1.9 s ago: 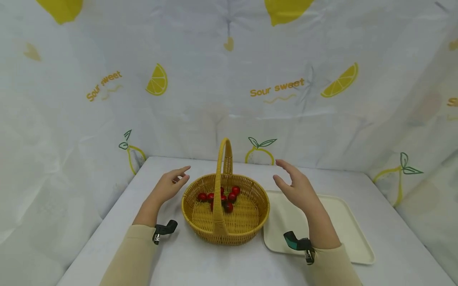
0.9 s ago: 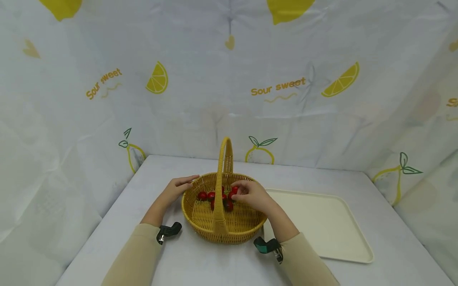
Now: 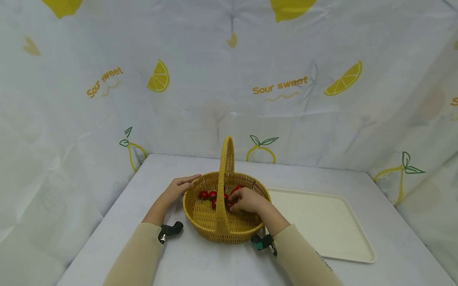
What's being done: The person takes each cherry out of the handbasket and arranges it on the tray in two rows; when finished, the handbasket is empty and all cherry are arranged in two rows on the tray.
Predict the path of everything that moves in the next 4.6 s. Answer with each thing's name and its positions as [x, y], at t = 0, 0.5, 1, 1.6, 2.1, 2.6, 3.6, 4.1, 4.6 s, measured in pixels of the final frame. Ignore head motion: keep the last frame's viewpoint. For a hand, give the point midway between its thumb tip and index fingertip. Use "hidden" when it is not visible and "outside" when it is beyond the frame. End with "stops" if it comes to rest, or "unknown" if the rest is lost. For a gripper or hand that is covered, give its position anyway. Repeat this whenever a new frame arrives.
dark red cherry: [230, 204] [231, 203] [229, 195] [246, 178] [266, 172] [274, 177] [271, 191] stops
right hand: [234, 207] [235, 208] [236, 198] [252, 182] [272, 175] [280, 179] [277, 195] [280, 181] [267, 172]

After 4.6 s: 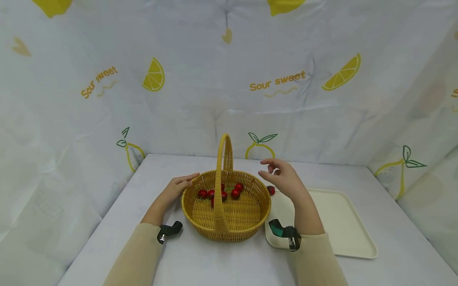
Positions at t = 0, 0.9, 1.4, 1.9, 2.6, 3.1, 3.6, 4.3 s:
red cherry: [235, 194] [235, 194] [235, 194] [235, 197] [236, 200] [236, 195] [246, 183] [277, 171]
right hand: [265, 170] [240, 184] [239, 192] [239, 198] [240, 203] [240, 198] [249, 185] [281, 171]

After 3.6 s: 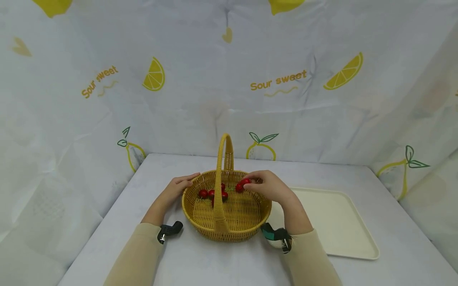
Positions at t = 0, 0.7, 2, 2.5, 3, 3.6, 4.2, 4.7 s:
red cherry: [246, 183] [278, 171] [290, 191] [295, 190] stops
right hand: [250, 185] [282, 171] [295, 194] [298, 185] [294, 173] [270, 170] [249, 178] [243, 184]

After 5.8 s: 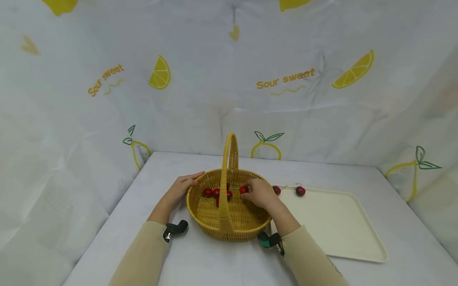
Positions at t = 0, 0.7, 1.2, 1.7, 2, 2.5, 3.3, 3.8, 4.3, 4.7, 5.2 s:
red cherry: [243, 190] [266, 179] [294, 175] [318, 177] [326, 180] [325, 188] [324, 193] stops
right hand: [247, 192] [269, 181] [298, 176] [322, 177] [332, 181] [332, 190] [330, 195] [334, 184] [327, 168] [309, 163] [288, 167]

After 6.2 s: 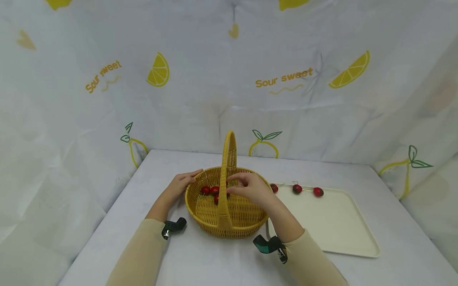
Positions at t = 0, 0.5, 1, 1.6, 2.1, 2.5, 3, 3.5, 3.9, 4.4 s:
dark red cherry: [216, 199] [216, 199] [217, 201] [217, 198] [237, 192] [261, 185] [288, 178] [314, 176] [326, 178] [341, 186]
right hand: [233, 186] [226, 195] [225, 199] [225, 201] [242, 195] [267, 188] [294, 181] [319, 178] [332, 181] [347, 189]

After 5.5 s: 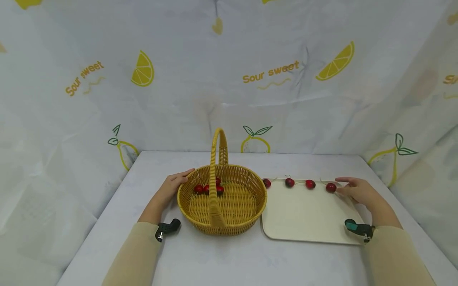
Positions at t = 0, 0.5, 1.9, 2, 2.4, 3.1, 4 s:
right hand: [342, 185] [329, 170] [240, 170] [236, 172] [224, 186] [224, 192] [222, 192]

